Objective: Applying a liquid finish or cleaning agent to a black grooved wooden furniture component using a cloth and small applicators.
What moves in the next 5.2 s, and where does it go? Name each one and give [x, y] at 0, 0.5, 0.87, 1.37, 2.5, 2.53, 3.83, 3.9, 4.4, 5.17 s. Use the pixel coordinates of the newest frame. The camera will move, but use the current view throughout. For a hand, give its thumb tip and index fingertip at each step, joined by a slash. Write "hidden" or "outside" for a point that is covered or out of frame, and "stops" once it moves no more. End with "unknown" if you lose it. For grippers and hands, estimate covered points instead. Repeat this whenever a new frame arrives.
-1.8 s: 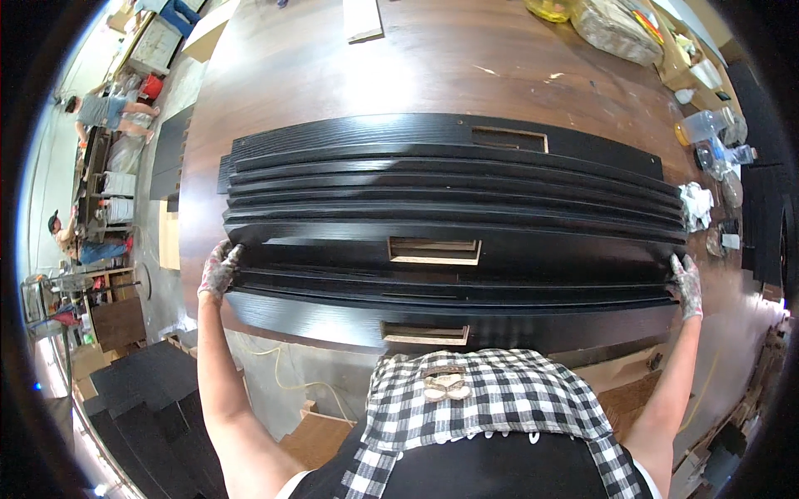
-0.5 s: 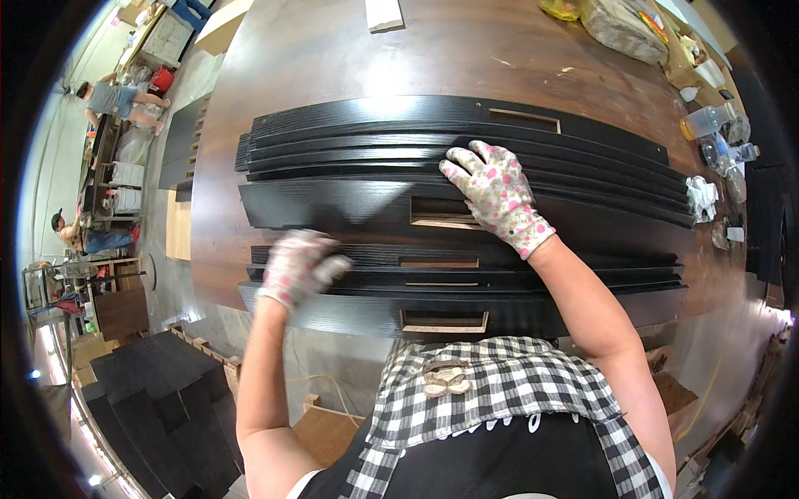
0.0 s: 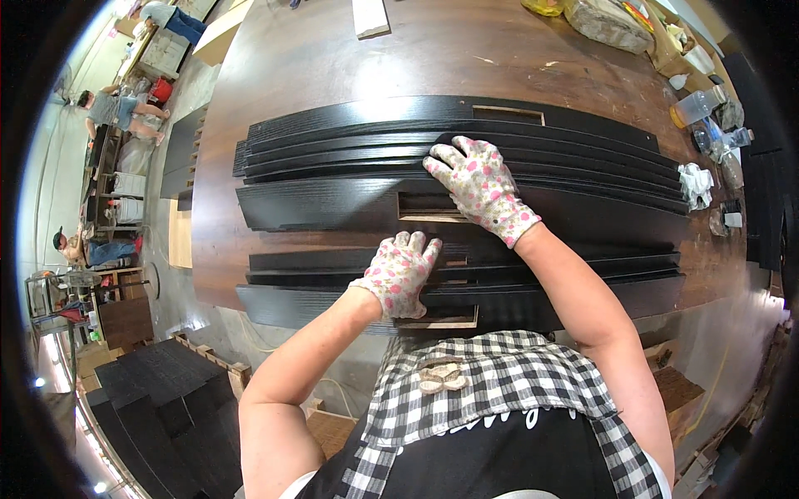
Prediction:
bunch of black slotted boards: [447, 289] [450, 290] [457, 271] [455, 301] [465, 281] [465, 282] [446, 279] [449, 281] [440, 280] [443, 261]
left hand: [418, 308]/[434, 242] [424, 304]/[435, 251] [415, 268]/[424, 246] [415, 292]/[419, 282] [427, 284]/[439, 264] [429, 283]/[440, 264] [418, 301]/[442, 238] [420, 303]/[445, 238] [240, 270]/[234, 262] [242, 257]/[244, 245]
right hand: [452, 185]/[430, 162] [445, 173]/[428, 159] [434, 177]/[416, 157] [429, 176]/[415, 162] [505, 313]/[501, 252] [505, 314]/[500, 252] [679, 272]/[689, 266] [675, 274]/[684, 269] [681, 280]/[681, 271] [681, 258]/[681, 251]

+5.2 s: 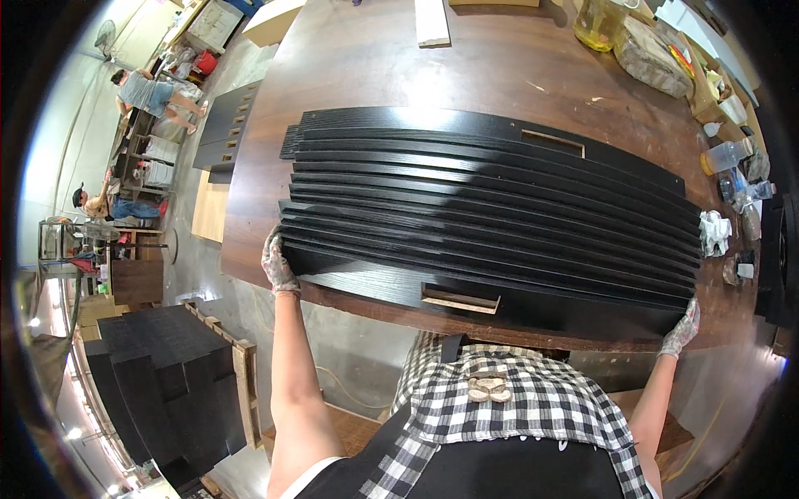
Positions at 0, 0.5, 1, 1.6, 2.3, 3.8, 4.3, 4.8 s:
bunch of black slotted boards: [468, 272] [470, 269] [482, 281] [494, 282] [473, 298] stops
small folded white pad: [745, 269] [745, 269] [745, 269] [745, 269] [745, 269] [351, 120] [308, 126] [319, 123]
left hand: [275, 238]/[278, 226] [262, 223]/[268, 212] [278, 221]/[289, 212] [259, 219]/[271, 207] [446, 285]/[441, 248] [457, 312]/[468, 290] [468, 314]/[484, 295] [467, 319]/[483, 300]
right hand: [692, 301]/[693, 295] [695, 304]/[695, 296] [700, 300]/[697, 289] [701, 297]/[696, 287] [724, 297]/[730, 299] [370, 126]/[369, 104] [320, 130]/[313, 115] [335, 128]/[331, 113]

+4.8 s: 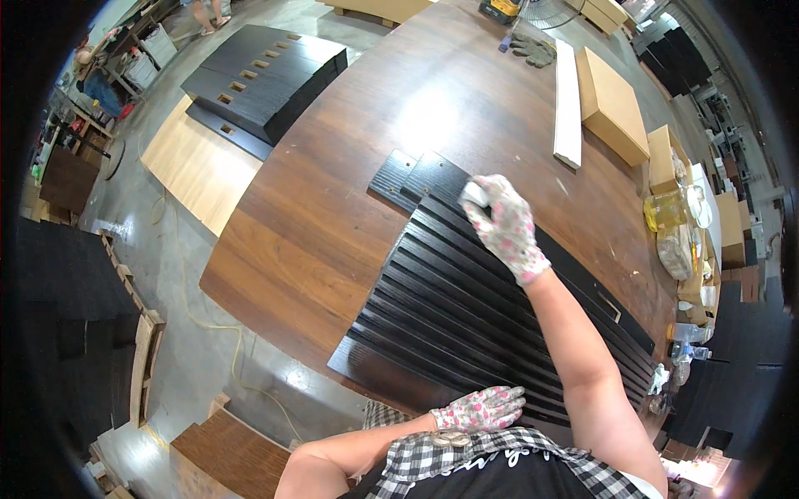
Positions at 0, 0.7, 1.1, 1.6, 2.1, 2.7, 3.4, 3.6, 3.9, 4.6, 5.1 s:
small folded white pad: [474, 195] [570, 267] [504, 223] [562, 256] [464, 187] [587, 280] [651, 336] [642, 329] [669, 365] [616, 306] [664, 362]
left hand: [500, 420]/[522, 410] [489, 428]/[512, 419] [482, 424]/[501, 417] [477, 434]/[503, 427] [477, 429]/[500, 420] [471, 421]/[488, 416] [466, 409]/[485, 402] [456, 406]/[472, 389] [462, 410]/[468, 381] [468, 409]/[480, 384] [461, 407]/[469, 380]
right hand: [470, 201]/[477, 182] [556, 274]/[568, 259] [490, 233]/[504, 218] [543, 264]/[557, 253] [450, 198]/[463, 186] [568, 281]/[577, 278] [630, 330]/[634, 329] [622, 328]/[627, 325] [657, 360]/[660, 362] [600, 303]/[607, 301] [652, 357]/[652, 359]

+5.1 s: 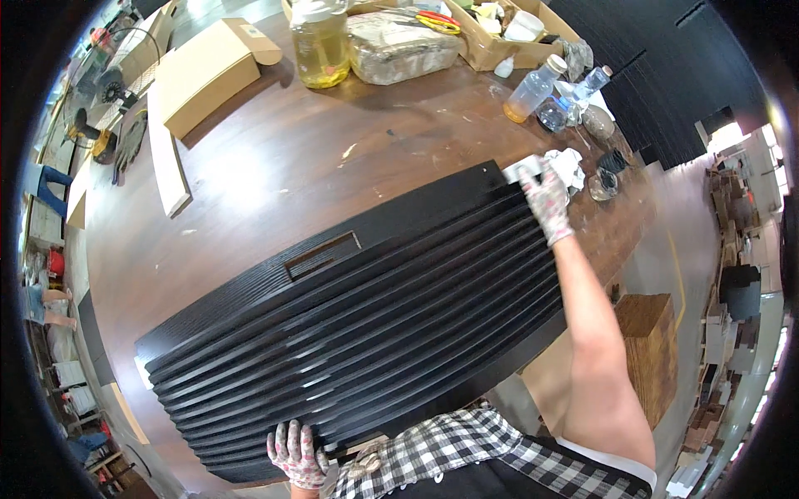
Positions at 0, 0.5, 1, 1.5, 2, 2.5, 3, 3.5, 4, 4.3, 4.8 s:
small folded white pad: [522, 170] [484, 199] [538, 179] [338, 267] [224, 333] [148, 363] [153, 369] [364, 258] [448, 223] [540, 171] [513, 204]
left hand: [320, 450]/[304, 427] [318, 450]/[299, 425] [319, 447]/[302, 424] [329, 446]/[314, 424] [339, 442]/[332, 426] [358, 439]/[359, 425] [273, 458]/[227, 455] [228, 463]/[204, 449] [219, 466]/[198, 449] [206, 459]/[191, 445] [203, 458]/[188, 448]
right hand: [516, 169]/[523, 166] [483, 202]/[493, 192] [533, 178]/[547, 167] [339, 271]/[348, 258] [226, 336]/[222, 324] [153, 373]/[148, 360] [159, 376]/[152, 362] [353, 269]/[354, 257] [442, 234]/[444, 219] [548, 180]/[555, 167] [513, 210]/[514, 201]

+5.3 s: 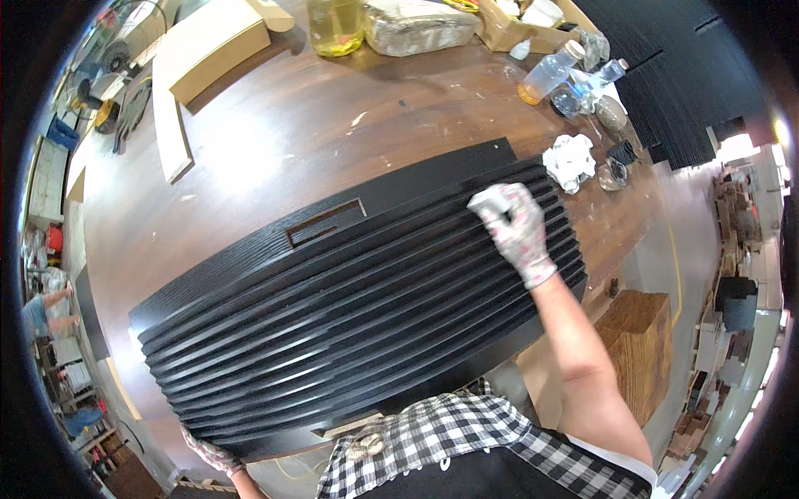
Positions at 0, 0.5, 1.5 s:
small folded white pad: [487, 201] [398, 238] [191, 333]
left hand: [199, 438]/[181, 422] [201, 439]/[185, 422] [223, 432]/[202, 419]
right hand: [478, 211]/[483, 202] [394, 251]/[393, 230] [196, 341]/[181, 327]

